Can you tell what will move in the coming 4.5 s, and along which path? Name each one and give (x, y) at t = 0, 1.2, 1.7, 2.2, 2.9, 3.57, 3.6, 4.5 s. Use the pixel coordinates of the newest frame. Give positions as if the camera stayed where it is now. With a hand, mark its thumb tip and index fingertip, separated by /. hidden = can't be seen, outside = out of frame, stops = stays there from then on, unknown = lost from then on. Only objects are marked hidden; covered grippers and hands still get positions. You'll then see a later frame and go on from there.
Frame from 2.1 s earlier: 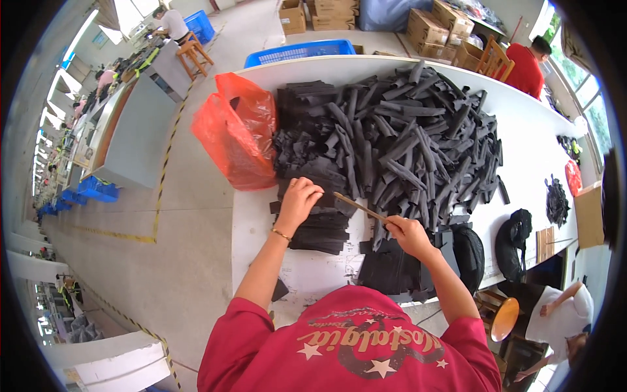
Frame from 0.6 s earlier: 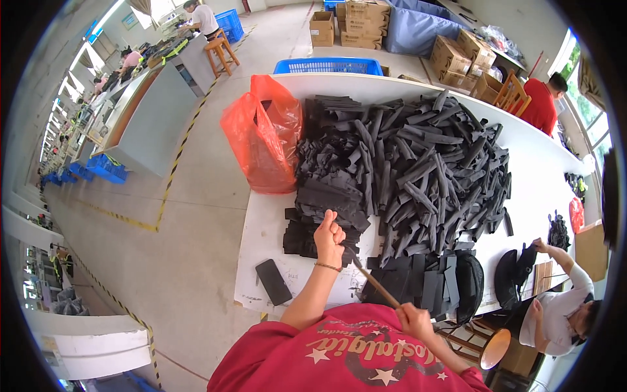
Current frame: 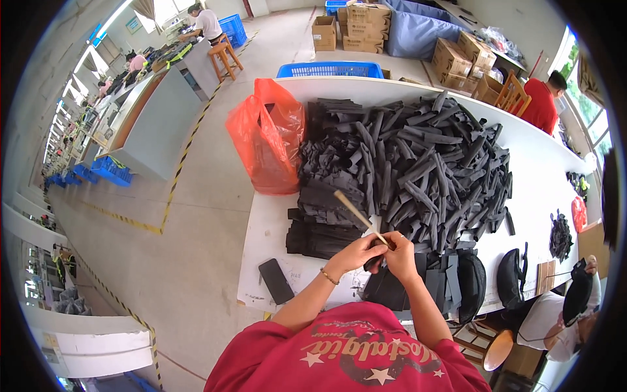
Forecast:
wooden stick: (362, 219) (471, 151) (379, 226) (375, 225) (379, 228) (357, 224) (362, 233) (364, 239)
black fabric sleeve: (376, 255) (430, 187) (416, 173) (416, 173) (416, 173) hidden hidden hidden
black fabric sleeve: hidden hidden (337, 202) (332, 209) (335, 217) (360, 226) (359, 229) (315, 199)
left hand: (385, 246)/(387, 244) (385, 253)/(386, 255) (335, 202)/(334, 198) (335, 209)/(335, 204) (337, 218)/(336, 213) (375, 233)/(377, 221) (364, 228)/(358, 215) (311, 186)/(317, 185)
right hand: (382, 240)/(381, 238) (441, 184)/(441, 184) (400, 244)/(399, 241) (397, 243)/(397, 240) (407, 243)/(405, 238) (375, 250)/(375, 242) (373, 251)/(373, 244) (384, 268)/(384, 267)

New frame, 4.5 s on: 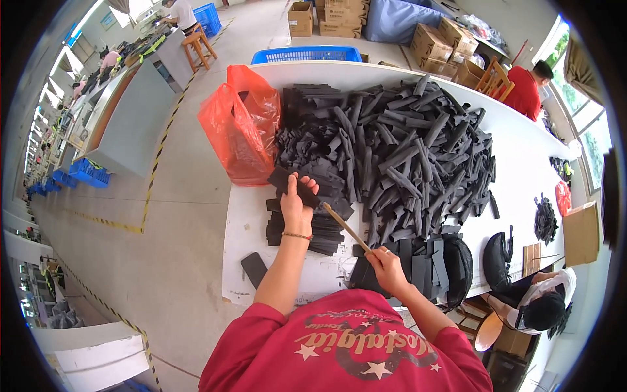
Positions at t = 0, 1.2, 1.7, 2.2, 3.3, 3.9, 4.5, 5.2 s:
wooden stick: (348, 228) (340, 231) (359, 269) (382, 192) (452, 121) (362, 223) (360, 220) (337, 224)
black fabric sleeve: (295, 188) (331, 207) (325, 228) (358, 231) (416, 149) (403, 157) (403, 157) hidden
black fabric sleeve: hidden hidden hidden hidden hidden (314, 209) (318, 212) (341, 226)
left hand: (290, 176)/(297, 174) (331, 191)/(333, 199) (306, 189)/(312, 193) (356, 214)/(353, 207) (340, 213)/(339, 212) (311, 214)/(309, 209) (314, 217)/(316, 207) (346, 229)/(352, 220)
right hand: (371, 258)/(370, 256) (346, 248)/(348, 252) (378, 295)/(385, 295) (371, 224)/(371, 229) (442, 146)/(445, 149) (389, 235)/(389, 232) (392, 231)/(391, 226) (364, 239)/(362, 231)

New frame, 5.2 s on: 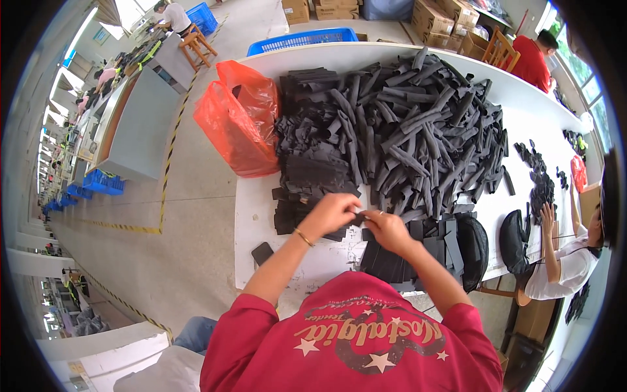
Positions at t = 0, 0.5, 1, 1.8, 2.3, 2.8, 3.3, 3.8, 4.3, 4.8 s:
wooden stick: (341, 209) (330, 205) (367, 249) (338, 190) (354, 169) (446, 80) (402, 123) (367, 190) (345, 197) (351, 236)
black fabric sleeve: (345, 211) (331, 207) (342, 221) (342, 220) (358, 217) (428, 138) hidden hidden hidden hidden
black fabric sleeve: hidden hidden hidden hidden hidden hidden (323, 175) (321, 180) (343, 197) (325, 213)
left hand: (350, 214)/(355, 204) (325, 197)/(334, 196) (323, 191)/(334, 195) (315, 194)/(323, 200) (363, 219)/(364, 228) (337, 197)/(336, 195) (321, 176)/(322, 173) (320, 178)/(320, 176) (336, 190)/(326, 175) (310, 184)/(318, 188)
right hand: (369, 223)/(368, 215) (353, 233)/(353, 227) (383, 268)/(384, 266) (350, 229)/(356, 220) (365, 205)/(369, 208) (439, 111)/(438, 116) (425, 157)/(426, 150) (400, 203)/(399, 198) (373, 220)/(366, 212) (363, 255)/(365, 256)

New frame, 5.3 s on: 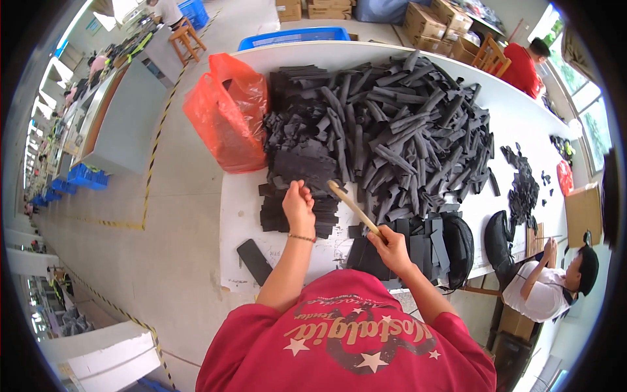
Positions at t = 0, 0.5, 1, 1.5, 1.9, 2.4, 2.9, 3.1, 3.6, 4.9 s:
wooden stick: (356, 209) (468, 182) (409, 165) (429, 115) (440, 103) (358, 187) (342, 182) (332, 194) (345, 242) (465, 80)
black fabric sleeve: (307, 199) (321, 213) (394, 205) (386, 193) (420, 114) (420, 114) (420, 114) (420, 114) (420, 114) hidden
black fabric sleeve: hidden hidden hidden hidden hidden (310, 165) (343, 184) (332, 195) (312, 204) (415, 119)
left hand: (292, 181)/(300, 183) (315, 199)/(321, 203) (391, 209)/(386, 184) (373, 221)/(372, 234) (316, 174)/(316, 166) (307, 165)/(306, 163) (342, 191)/(336, 182) (325, 187)/(331, 183) (305, 175)/(311, 184) (362, 231)/(359, 238)
right hand: (373, 234)/(376, 237) (445, 202)/(447, 203) (411, 205)/(412, 204) (409, 155)/(409, 157) (442, 126)/(439, 127) (387, 200)/(387, 195) (363, 211)/(359, 203) (350, 222)/(348, 214) (363, 262)/(365, 264) (444, 98)/(438, 108)

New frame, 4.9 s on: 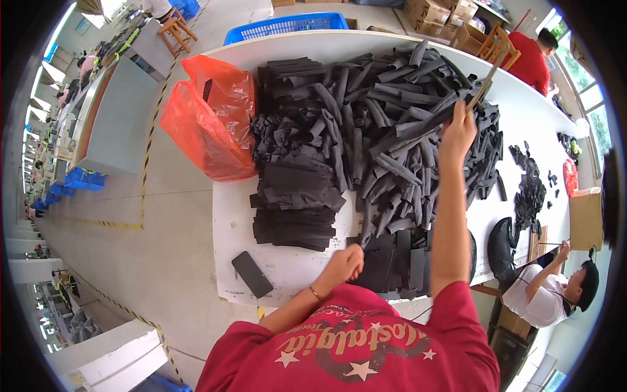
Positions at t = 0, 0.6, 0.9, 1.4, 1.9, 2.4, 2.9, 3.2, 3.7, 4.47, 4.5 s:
wooden stick: (484, 86) (376, 201) (360, 204) (331, 216) (327, 222) (332, 215) (348, 276) (375, 236) (382, 199) (466, 103) (469, 99)
black fabric sleeve: hidden (311, 187) (309, 194) (328, 214) (323, 218) (327, 218) (309, 239) (342, 230) (336, 236) (385, 156) (398, 135)
left hand: (360, 250)/(357, 257) (309, 187)/(308, 183) (310, 194)/(310, 190) (324, 216)/(311, 198) (320, 213)/(323, 212) (327, 214)/(330, 215) (289, 197)/(298, 203) (308, 198)/(317, 205) (305, 209)/(313, 216) (356, 231)/(358, 243) (349, 230)/(349, 239)
right hand: (458, 105)/(450, 116) (400, 214)/(401, 208) (395, 217)/(394, 210) (354, 241)/(351, 236) (342, 252)/(343, 249) (343, 249)/(346, 251) (367, 299)/(372, 299) (365, 273)/(375, 264) (351, 238)/(351, 234) (424, 133)/(421, 137) (430, 123)/(430, 126)

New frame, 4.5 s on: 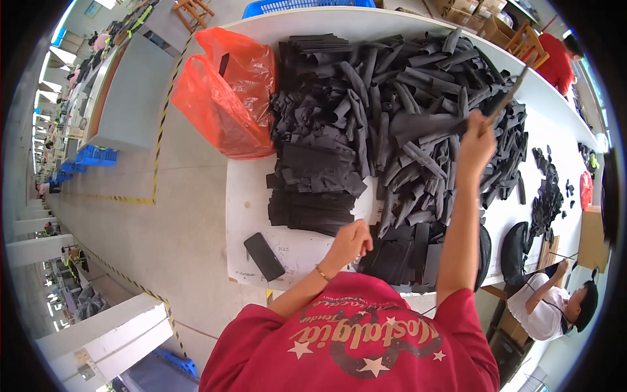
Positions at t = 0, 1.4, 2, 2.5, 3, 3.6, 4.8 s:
wooden stick: (505, 98) (331, 194) (371, 268) (384, 182) (476, 153) (396, 167) (432, 166)
black fabric sleeve: hidden (330, 191) (331, 213) (363, 217) (410, 190) (378, 220) (385, 217)
left hand: (369, 220)/(369, 229) (327, 187)/(338, 189) (305, 180)/(323, 186) (354, 198)/(365, 203) (369, 234)/(371, 247) (372, 206)/(373, 201) (388, 231)/(385, 240)
right hand: (463, 117)/(462, 120) (352, 228)/(354, 226) (391, 294)/(397, 291) (376, 223)/(374, 219) (443, 171)/(434, 173) (388, 213)/(390, 211) (402, 202)/(406, 207)

